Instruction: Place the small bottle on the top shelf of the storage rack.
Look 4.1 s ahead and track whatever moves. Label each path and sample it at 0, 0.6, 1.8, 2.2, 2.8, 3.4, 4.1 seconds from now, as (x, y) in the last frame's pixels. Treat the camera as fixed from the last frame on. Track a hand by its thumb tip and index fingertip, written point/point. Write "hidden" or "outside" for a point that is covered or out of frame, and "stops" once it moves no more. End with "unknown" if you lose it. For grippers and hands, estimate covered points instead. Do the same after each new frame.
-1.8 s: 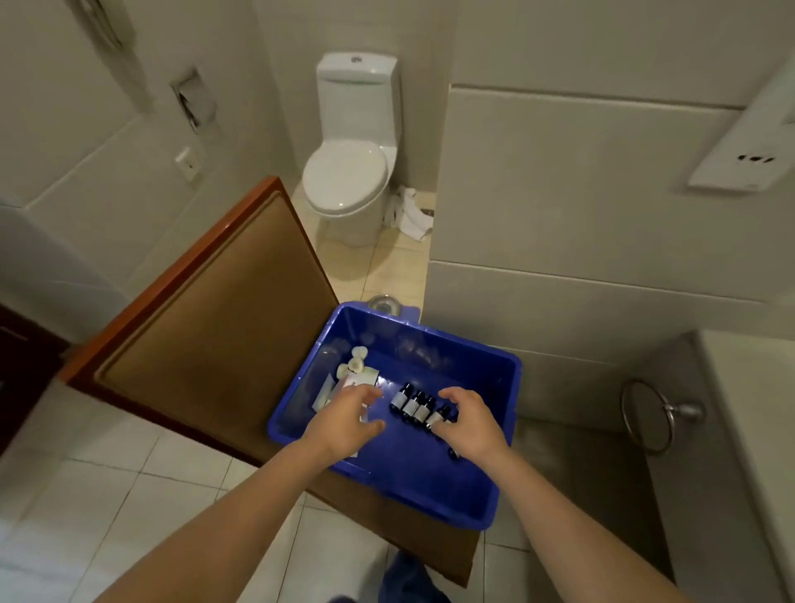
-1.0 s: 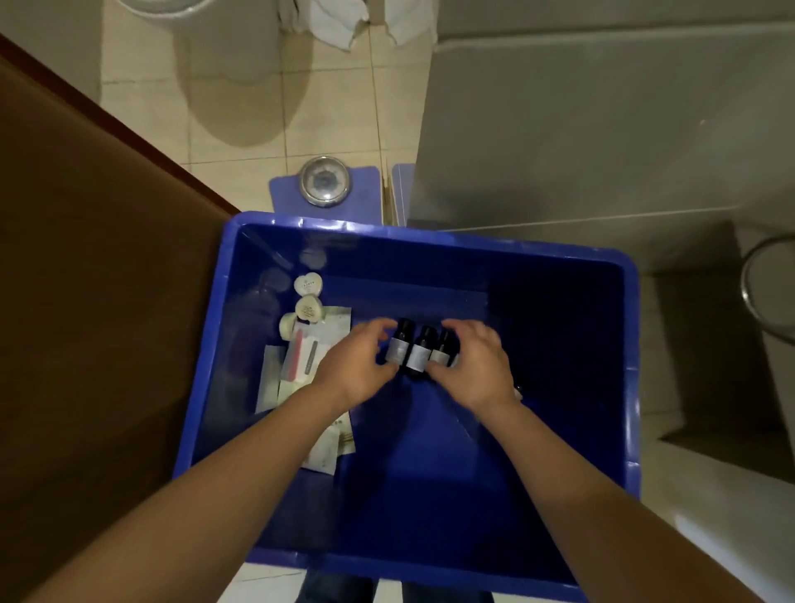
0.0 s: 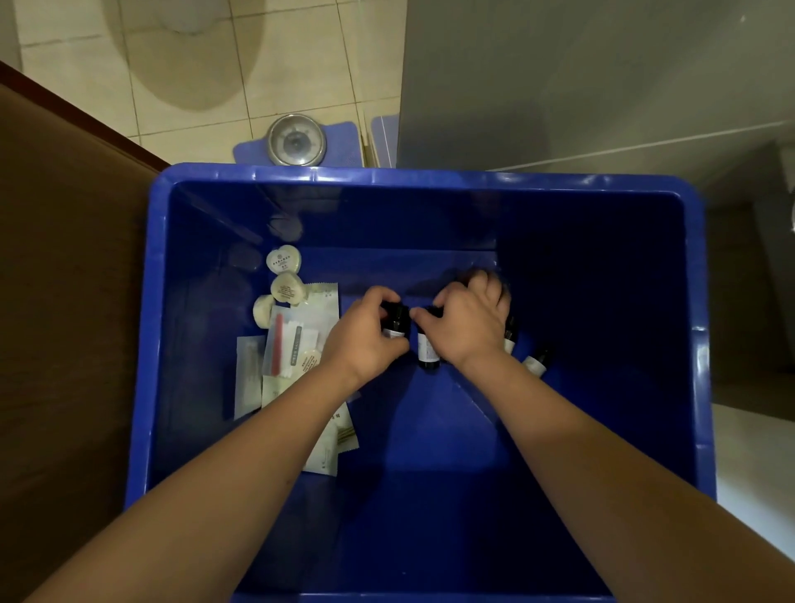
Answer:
small dark bottle with white label: (395, 324) (386, 369) hidden hidden hidden hidden hidden
small dark bottle with white label: (429, 344) (447, 368) hidden hidden hidden hidden hidden
left hand: (403, 340)/(399, 300) (396, 337)/(398, 336) unknown
right hand: (414, 306)/(439, 302) (453, 321)/(457, 324) unknown

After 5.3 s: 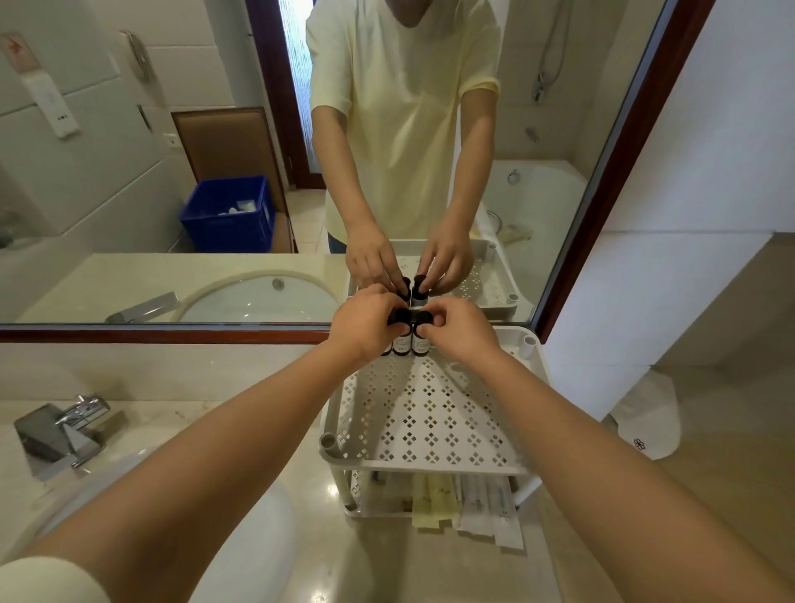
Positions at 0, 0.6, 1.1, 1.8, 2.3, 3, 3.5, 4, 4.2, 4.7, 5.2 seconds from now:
left hand: (407, 323)/(408, 309) (400, 319)/(400, 291) (305, 393)/(298, 369) outside unknown
right hand: (420, 325)/(418, 315) (429, 327)/(430, 295) (341, 381)/(343, 346) outside unknown

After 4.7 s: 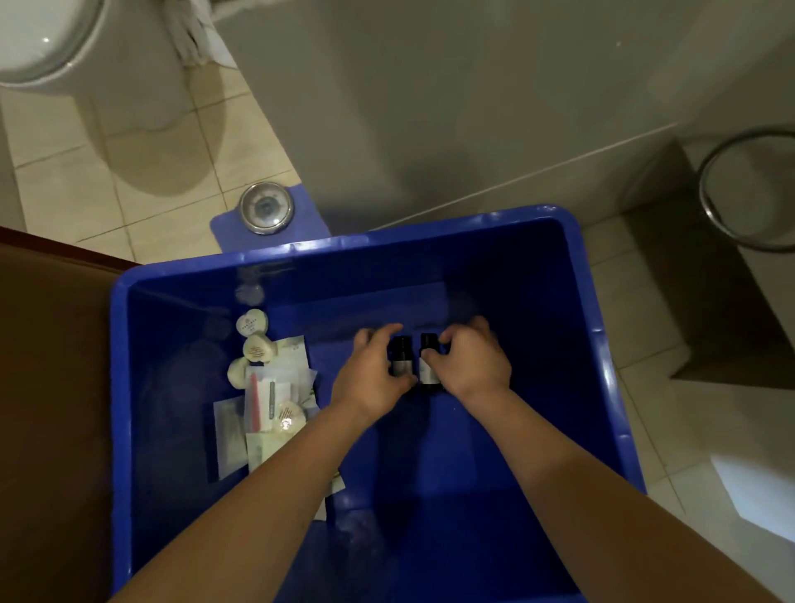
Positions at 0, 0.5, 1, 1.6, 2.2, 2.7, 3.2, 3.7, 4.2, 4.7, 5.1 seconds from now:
small dark bottle with beige label: (401, 357) (401, 356) (401, 381) (464, 464) hidden hidden hidden hidden hidden hidden hidden
small dark bottle with beige label: (430, 361) (428, 364) (435, 384) (593, 492) hidden hidden hidden hidden hidden hidden hidden
left hand: (412, 374)/(397, 322) (409, 368)/(400, 333) (399, 368)/(389, 344) (472, 414)/(497, 394) unknown
right hand: (426, 347)/(443, 338) (415, 344)/(439, 347) (428, 357)/(439, 367) (585, 402)/(561, 423) unknown

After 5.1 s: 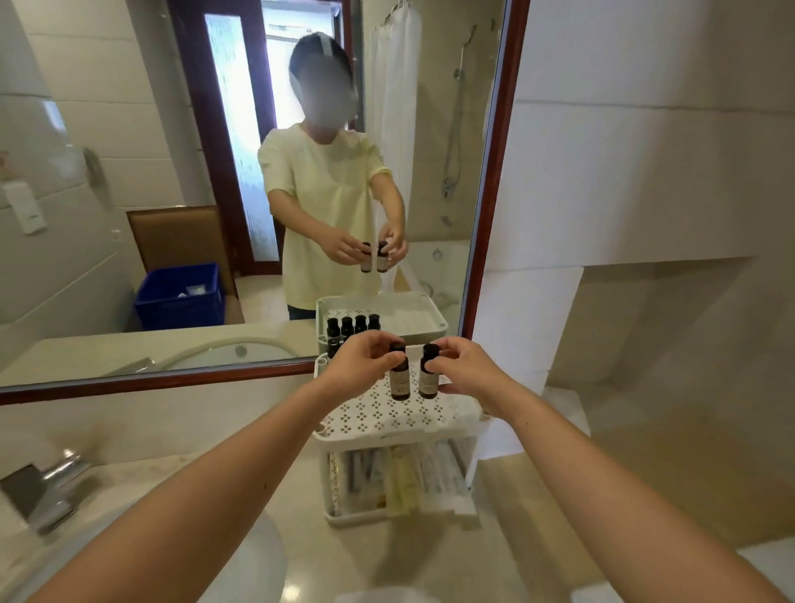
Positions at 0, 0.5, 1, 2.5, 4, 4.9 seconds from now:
small dark bottle with beige label: (399, 373) (408, 345) (397, 350) stops
small dark bottle with beige label: (429, 373) (423, 348) (412, 349) stops
left hand: (402, 353)/(403, 342) (410, 333)/(414, 328) (406, 336)/(406, 327) (371, 378)/(363, 363) unknown
right hand: (427, 364)/(424, 349) (424, 337)/(425, 331) (413, 341)/(411, 333) (394, 367)/(393, 351) unknown

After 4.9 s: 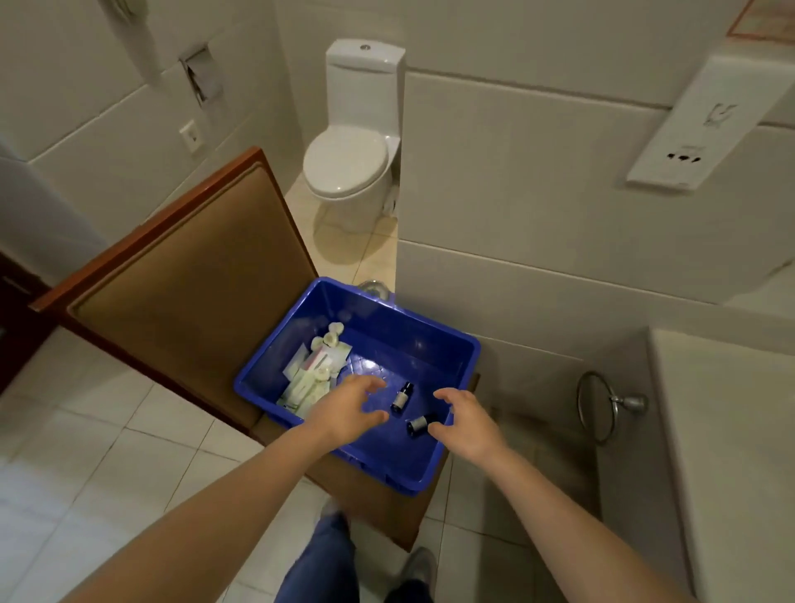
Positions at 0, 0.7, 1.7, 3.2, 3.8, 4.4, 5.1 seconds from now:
small dark bottle with beige label: (402, 397) (402, 397) (403, 390) (474, 375) outside outside hidden
small dark bottle with beige label: (420, 424) (420, 424) (418, 413) (504, 414) outside hidden hidden
left hand: (388, 410)/(382, 378) (385, 390)/(392, 371) (404, 398)/(410, 379) (497, 372)/(499, 379) outside unknown
right hand: (431, 421)/(435, 390) (401, 406)/(421, 395) (411, 414)/(428, 405) (506, 408)/(533, 399) outside unknown

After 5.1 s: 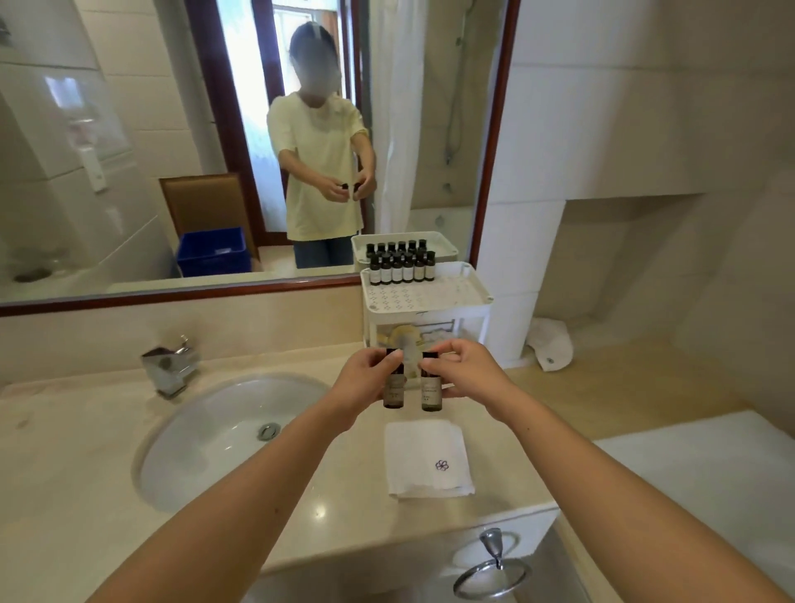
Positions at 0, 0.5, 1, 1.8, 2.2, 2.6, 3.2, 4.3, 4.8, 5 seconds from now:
small dark bottle with beige label: (394, 382) (421, 305) (441, 271) (443, 264) stops
small dark bottle with beige label: (431, 383) (447, 313) (463, 270) (453, 265) stops
left hand: (401, 350)/(408, 359) (427, 280)/(429, 281) (452, 251)/(447, 249) (451, 249)/(450, 241) (448, 251)/(446, 242) (447, 251)/(445, 243) (445, 250)/(444, 242) (419, 267)/(404, 251) (320, 353)/(283, 334) (247, 441)/(198, 430)
right hand: (420, 361)/(426, 354) (445, 291)/(446, 287) (465, 254)/(464, 250) (455, 252)/(452, 248) (451, 255)/(446, 249) (452, 255)/(446, 248) (451, 255)/(446, 249) (426, 266)/(425, 256) (334, 347)/(325, 327) (268, 424)/(253, 395)

